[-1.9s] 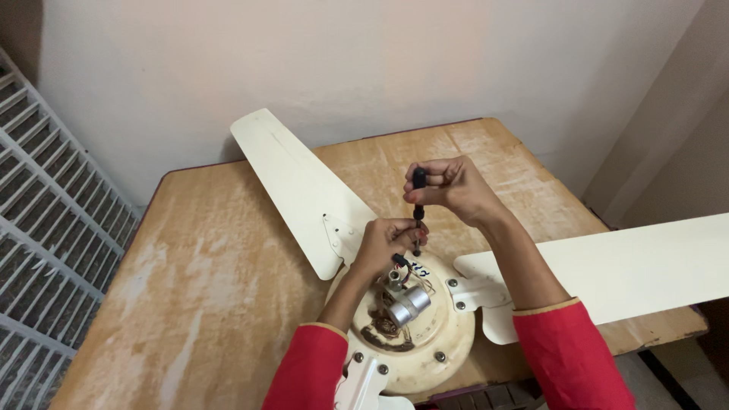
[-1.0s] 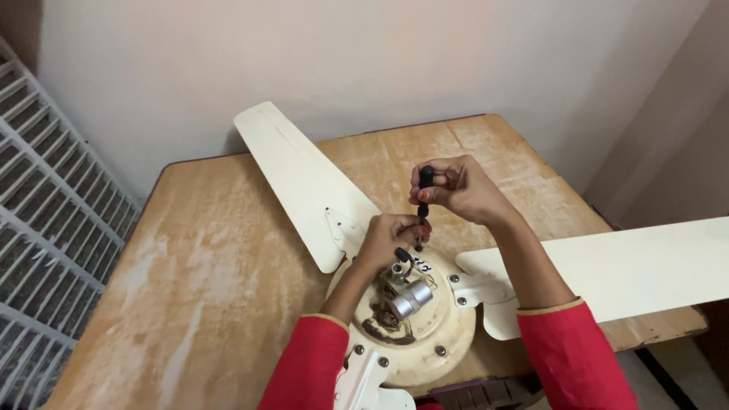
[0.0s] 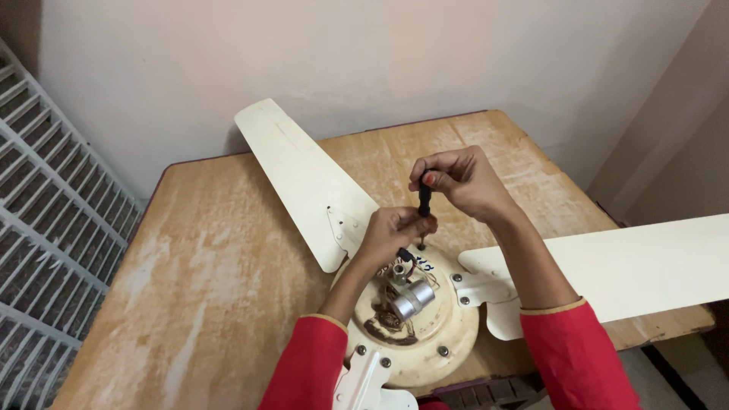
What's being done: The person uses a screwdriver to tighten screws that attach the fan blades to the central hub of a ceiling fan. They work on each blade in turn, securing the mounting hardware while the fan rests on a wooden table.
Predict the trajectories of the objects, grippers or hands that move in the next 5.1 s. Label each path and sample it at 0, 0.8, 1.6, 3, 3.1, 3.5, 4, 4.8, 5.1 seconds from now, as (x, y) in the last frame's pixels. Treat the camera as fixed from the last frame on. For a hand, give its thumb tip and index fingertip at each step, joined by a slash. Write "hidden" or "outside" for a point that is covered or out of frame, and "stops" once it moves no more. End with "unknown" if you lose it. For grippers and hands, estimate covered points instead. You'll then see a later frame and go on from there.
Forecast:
left hand: (426, 223)/(429, 225) (426, 220)/(430, 227) (424, 221)/(426, 213) (415, 213)/(423, 216) (414, 212)/(423, 216) (414, 211)/(423, 216) (416, 209)/(424, 207) (426, 206)/(429, 202) (426, 206)/(427, 204)
right hand: (424, 179)/(415, 181) (431, 166)/(411, 170) (404, 139)/(426, 177) (423, 204)/(427, 194) (419, 198)/(422, 193) (398, 188)/(408, 188) (408, 192)/(402, 189) (422, 189)/(410, 175) (425, 186)/(416, 178)

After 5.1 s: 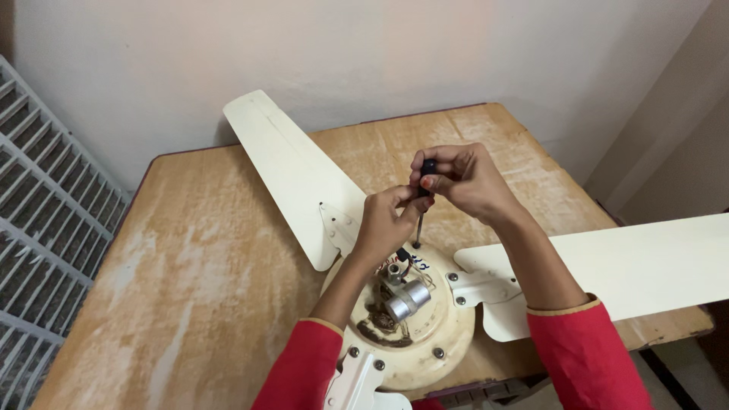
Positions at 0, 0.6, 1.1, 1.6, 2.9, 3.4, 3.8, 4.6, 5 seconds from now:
right hand: (424, 179)/(415, 171) (415, 174)/(421, 156) (421, 175)/(414, 160) (434, 177)/(418, 176) (419, 184)/(411, 170) (407, 185)/(408, 166) (411, 182)/(406, 170) (411, 184)/(409, 167) (416, 182)/(404, 160)

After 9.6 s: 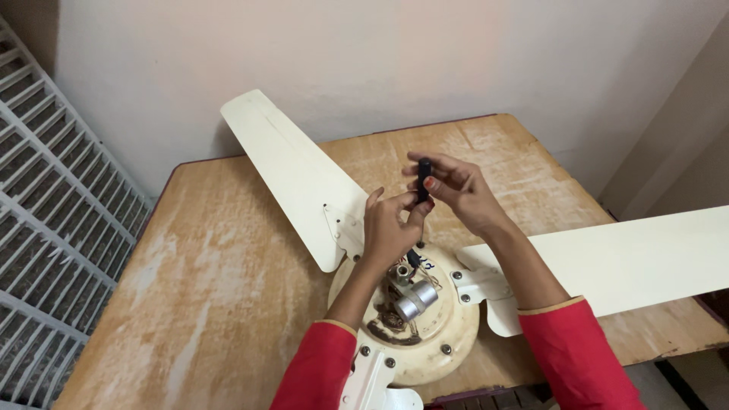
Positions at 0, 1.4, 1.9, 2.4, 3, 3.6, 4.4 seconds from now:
left hand: (431, 203)/(428, 202) (431, 210)/(424, 219) (425, 209)/(429, 213) (433, 209)/(424, 195) (433, 211)/(429, 209) (431, 214)/(430, 208) (433, 219)/(430, 222)
right hand: (427, 182)/(416, 158) (420, 190)/(412, 182) (425, 187)/(412, 166) (430, 185)/(425, 169) (420, 190)/(413, 176) (419, 188)/(412, 176) (421, 193)/(414, 187)

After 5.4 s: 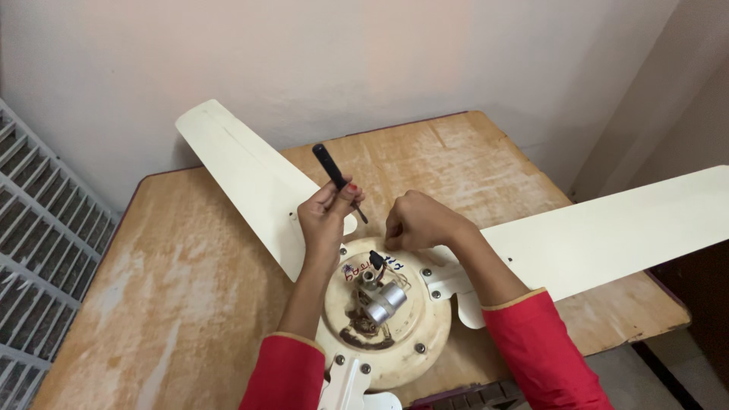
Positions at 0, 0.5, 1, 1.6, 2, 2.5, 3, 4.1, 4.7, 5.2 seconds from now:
black-handled screwdriver: (339, 182) (354, 186) (350, 185) (350, 187) (353, 190) (353, 188) (357, 191) (379, 198) (383, 205) (371, 205)
left hand: (351, 187)/(352, 180) (365, 190)/(365, 184) (361, 190)/(363, 184) (359, 189)/(362, 183) (362, 190)/(365, 185) (362, 192)/(365, 186) (364, 193)/(367, 186) (390, 204)/(390, 195) (391, 211)/(394, 208) (382, 210)/(386, 209)
right hand: (393, 245)/(392, 240) (389, 242)/(394, 236) (390, 220)/(392, 221) (392, 245)/(389, 238) (389, 245)/(387, 238) (393, 247)/(393, 241) (390, 245)/(397, 239) (384, 222)/(388, 215) (400, 175)/(380, 152) (359, 180)/(341, 185)

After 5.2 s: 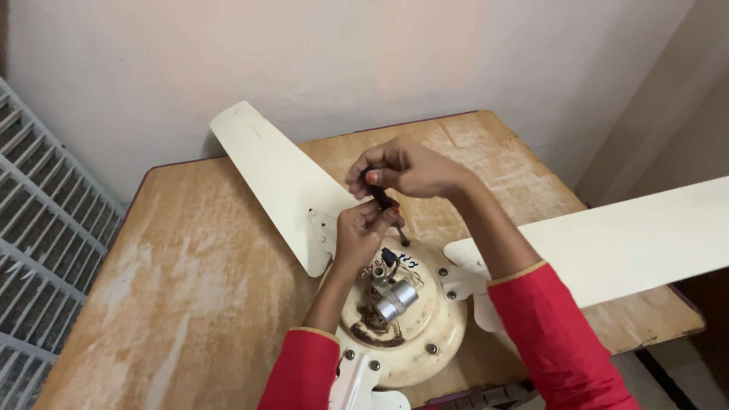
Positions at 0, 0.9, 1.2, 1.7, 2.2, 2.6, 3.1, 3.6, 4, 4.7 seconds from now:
black-handled screwdriver: (385, 204) (395, 204) (406, 195) (405, 201) (398, 205) (396, 203) (388, 203) (396, 204) stops
left hand: (395, 209)/(398, 208) (399, 213)/(407, 218) (411, 219)/(413, 217) (401, 221)/(409, 229) (403, 225)/(405, 221) (396, 222)/(400, 220) (403, 217)/(405, 217) (404, 220)/(404, 211) (398, 215)/(400, 203) (390, 225)/(402, 212)
right hand: (375, 179)/(357, 184) (368, 167)/(379, 184) (387, 135)/(394, 175) (410, 125)/(402, 170) (370, 138)/(387, 176) (369, 131)/(377, 176) (361, 145)/(379, 188) (365, 137)/(390, 170) (386, 134)/(398, 171) (379, 138)/(385, 176)

